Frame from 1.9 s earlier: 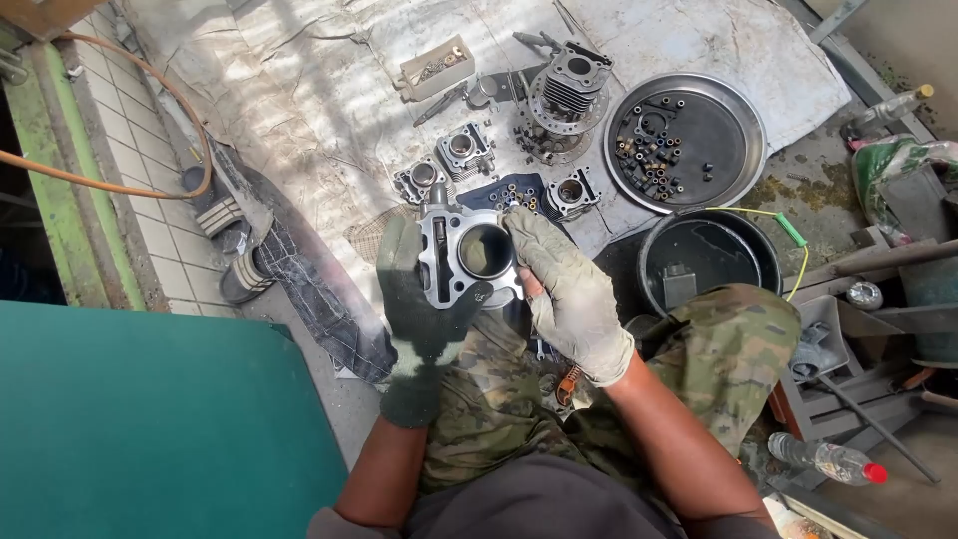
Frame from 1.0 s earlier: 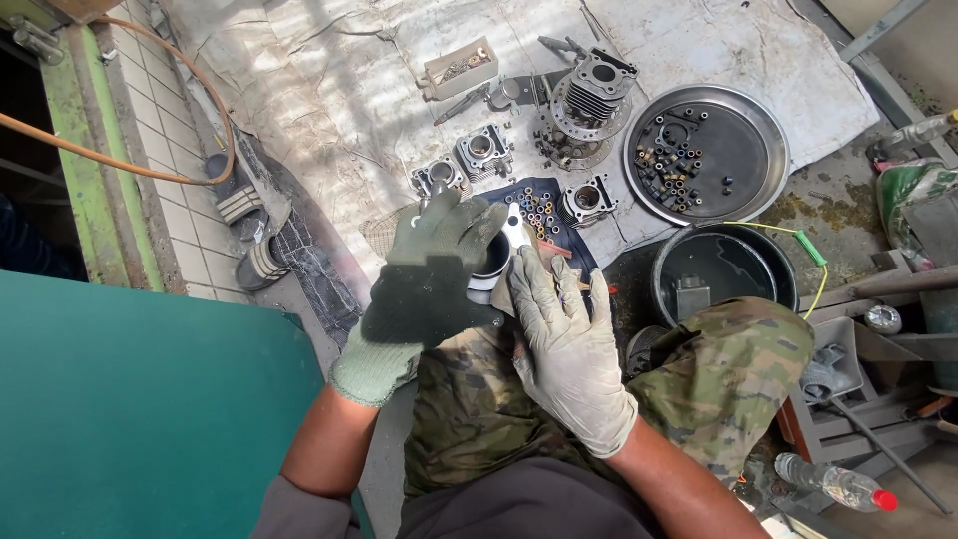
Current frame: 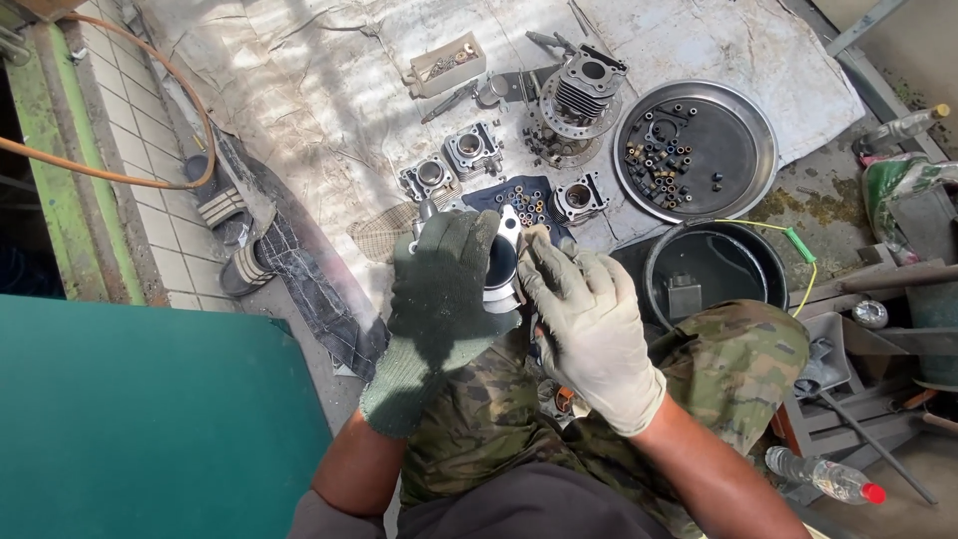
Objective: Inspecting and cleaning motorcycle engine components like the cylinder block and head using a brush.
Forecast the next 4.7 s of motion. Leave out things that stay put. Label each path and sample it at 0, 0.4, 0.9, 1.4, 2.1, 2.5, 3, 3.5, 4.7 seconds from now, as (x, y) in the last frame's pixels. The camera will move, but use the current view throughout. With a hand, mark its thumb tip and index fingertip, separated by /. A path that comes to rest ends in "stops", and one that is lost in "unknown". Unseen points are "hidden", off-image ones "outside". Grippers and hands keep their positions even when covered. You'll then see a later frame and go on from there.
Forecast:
silver engine cylinder block: (494, 264) (494, 260) (497, 261) (498, 260) (507, 256) (514, 261) (512, 250) (499, 256) (492, 256)
small piece of sandpaper: (534, 240) (515, 293) hidden hidden hidden hidden hidden hidden hidden
left hand: (497, 237)/(487, 202) (499, 242)/(487, 206) (500, 252)/(488, 217) (506, 250)/(492, 214) (514, 259)/(500, 222) (524, 259)/(508, 220) (528, 249)/(513, 208) (516, 247)/(499, 204) (516, 248)/(498, 201)
right hand: (538, 333)/(522, 275) (530, 348)/(517, 264) (499, 379)/(521, 270) (492, 320)/(514, 225) (503, 352)/(525, 264) (516, 322)/(526, 240) (492, 263)/(509, 189) (483, 305)/(509, 215) (483, 323)/(506, 234)

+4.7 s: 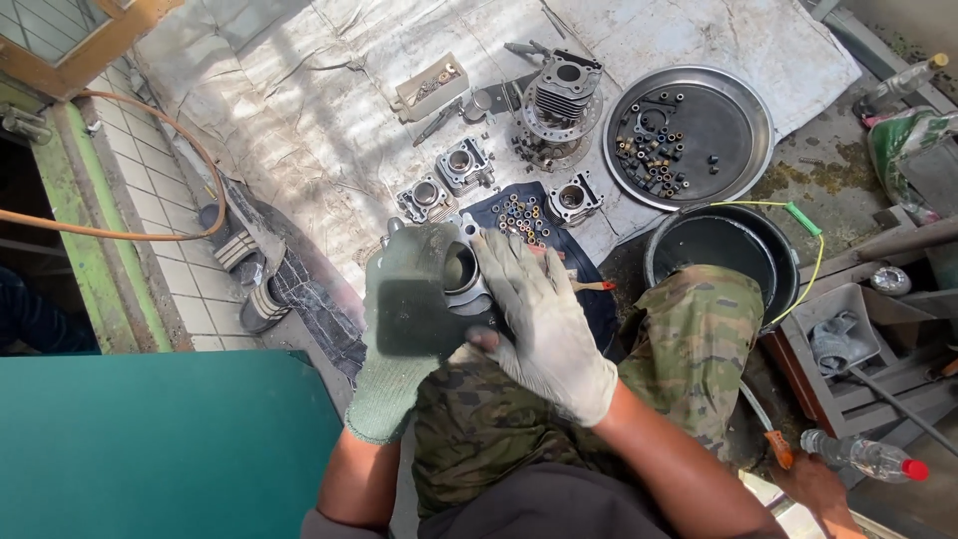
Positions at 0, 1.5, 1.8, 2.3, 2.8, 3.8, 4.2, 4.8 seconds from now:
left hand: (483, 261)/(458, 219) (481, 267)/(453, 216) (486, 266)/(457, 216) (481, 269)/(452, 216) (486, 275)/(455, 221) (488, 276)/(456, 215) (497, 283)/(467, 220) (506, 299)/(474, 234)
right hand: (463, 336)/(476, 248) (456, 323)/(464, 235) (447, 294)/(455, 211) (455, 336)/(470, 248) (457, 362)/(477, 271) (453, 292)/(452, 217) (452, 311)/(464, 222) (447, 337)/(473, 245)

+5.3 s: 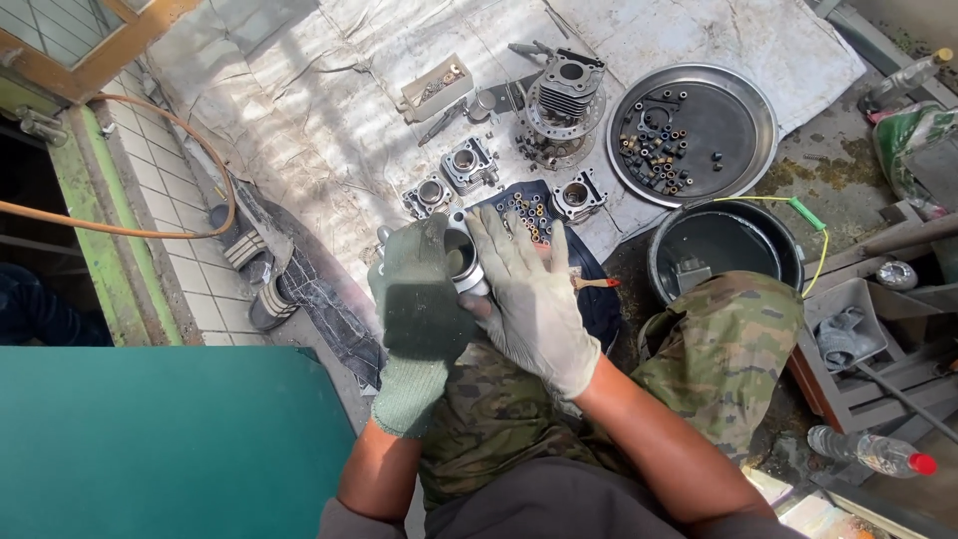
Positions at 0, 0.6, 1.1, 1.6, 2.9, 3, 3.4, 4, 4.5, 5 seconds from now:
small piece of sandpaper: hidden hidden hidden hidden (494, 250) (495, 248) (491, 241) (485, 237) stops
left hand: (510, 291)/(479, 223) (503, 289)/(472, 217) (493, 286)/(459, 213) (481, 283)/(466, 226) (495, 304)/(459, 242) (496, 305)/(461, 244) (481, 310)/(457, 260) (493, 292)/(456, 224) (492, 281)/(449, 222) (487, 281)/(448, 219)
right hand: (461, 302)/(472, 221) (467, 313)/(474, 237) (457, 267)/(452, 198) (455, 293)/(457, 212) (501, 289)/(498, 269) (485, 270)/(480, 246) (504, 283)/(490, 268) (529, 286)/(486, 218) (517, 309)/(490, 242) (534, 304)/(488, 257)

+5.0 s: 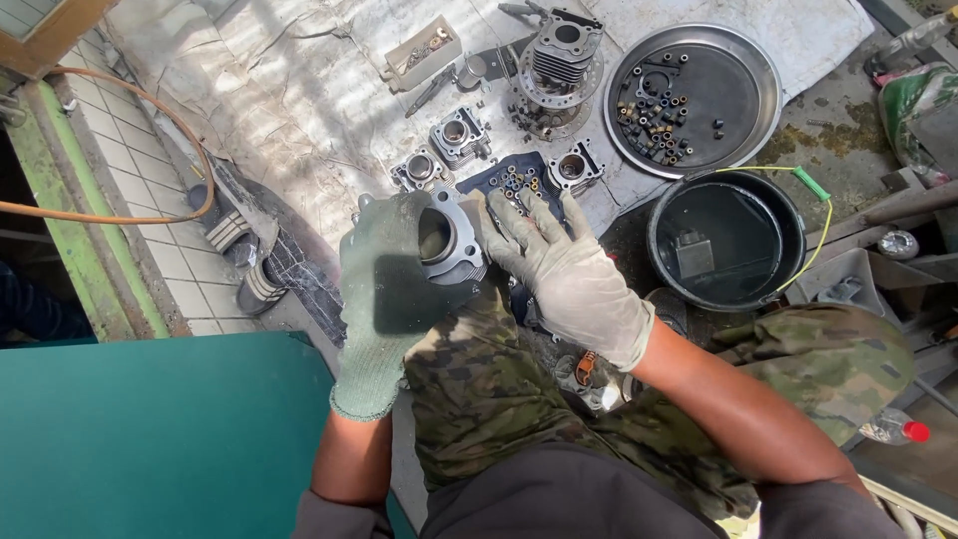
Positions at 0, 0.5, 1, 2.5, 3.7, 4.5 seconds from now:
silver engine cylinder block: (442, 237) (462, 236) (477, 238) (481, 238) (479, 235) (473, 239)
small piece of sandpaper: (474, 214) (497, 217) (500, 207) (516, 224) (515, 225) (528, 228)
left hand: (482, 268)/(438, 201) (499, 263)/(460, 192) (511, 269)/(477, 195) (492, 271)/(477, 205) (502, 256)/(484, 213) (493, 260)/(469, 226)
right hand: (532, 288)/(482, 240) (550, 302)/(499, 238) (561, 294)/(503, 216) (550, 293)/(517, 230) (511, 292)/(506, 266) (546, 245)/(545, 234)

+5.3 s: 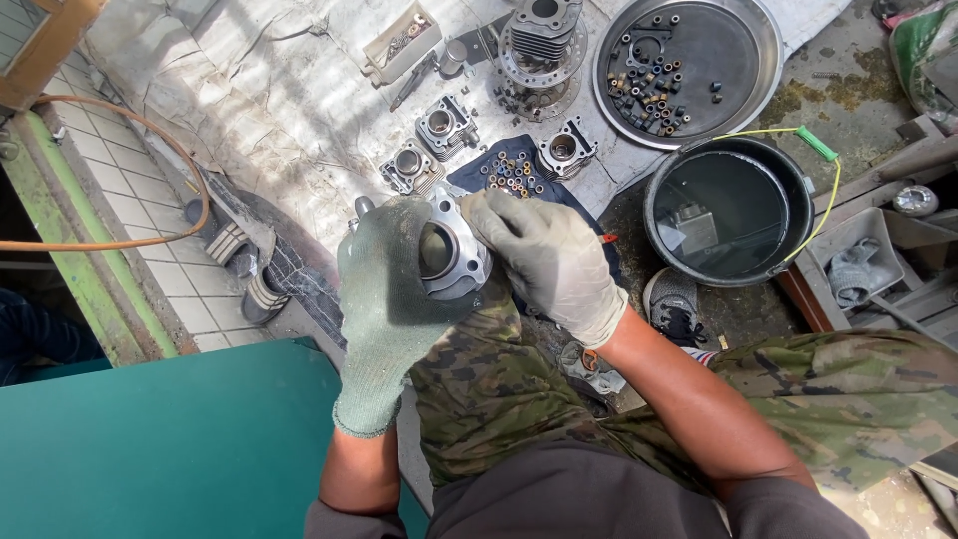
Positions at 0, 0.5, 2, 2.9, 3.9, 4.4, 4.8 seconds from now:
small piece of sandpaper: (473, 207) (463, 214) (469, 219) (484, 220) (472, 218) (464, 224) (469, 217)
left hand: (471, 271)/(426, 211) (464, 280)/(418, 207) (473, 287)/(424, 205) (470, 280)/(419, 210) (465, 294)/(413, 218) (453, 275)/(420, 216) (462, 281)/(416, 208)
right hand: (497, 251)/(468, 207) (497, 288)/(461, 226) (469, 250)/(461, 227) (481, 228)/(481, 207) (475, 237)/(461, 223) (489, 237)/(460, 214) (473, 246)/(459, 230)

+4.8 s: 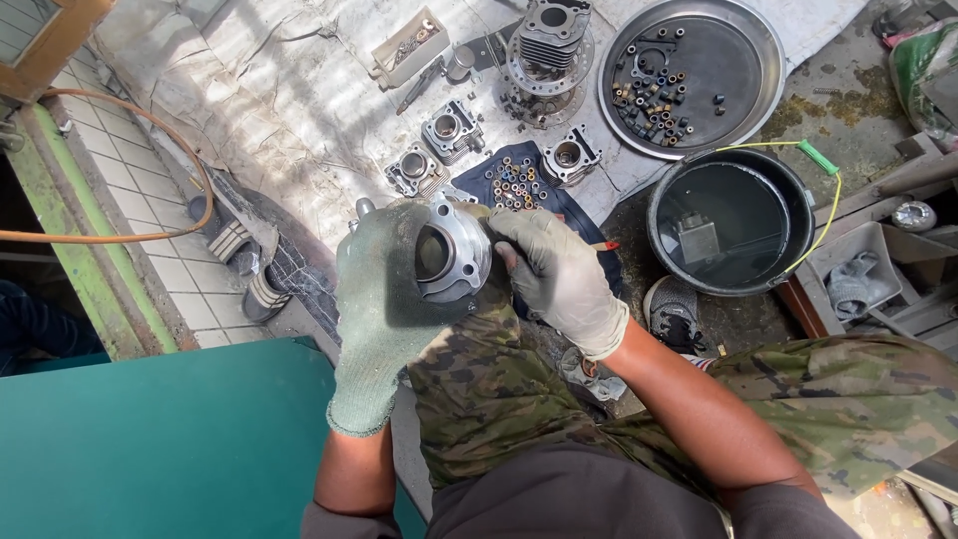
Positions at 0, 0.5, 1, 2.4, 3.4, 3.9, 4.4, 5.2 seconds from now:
silver engine cylinder block: (440, 253) (431, 256) (435, 256) (435, 249) (430, 254) (433, 251) (419, 245) (409, 269)
small piece of sandpaper: (479, 219) (473, 224) (482, 222) (474, 216) (456, 204) (474, 222) (471, 225) hidden
left hand: (470, 282)/(427, 208) (469, 278)/(430, 212) (455, 265)/(440, 235) (468, 275)/(437, 213) (450, 247)/(437, 248) (455, 256)/(439, 237) (475, 268)/(456, 230) (398, 319)/(370, 261)
right hand: (482, 248)/(469, 231) (476, 271)/(456, 234) (498, 287)/(460, 244) (517, 285)/(470, 232) (504, 282)/(449, 218) (499, 304)/(456, 231) (486, 263)/(481, 252) (452, 249)/(442, 232)

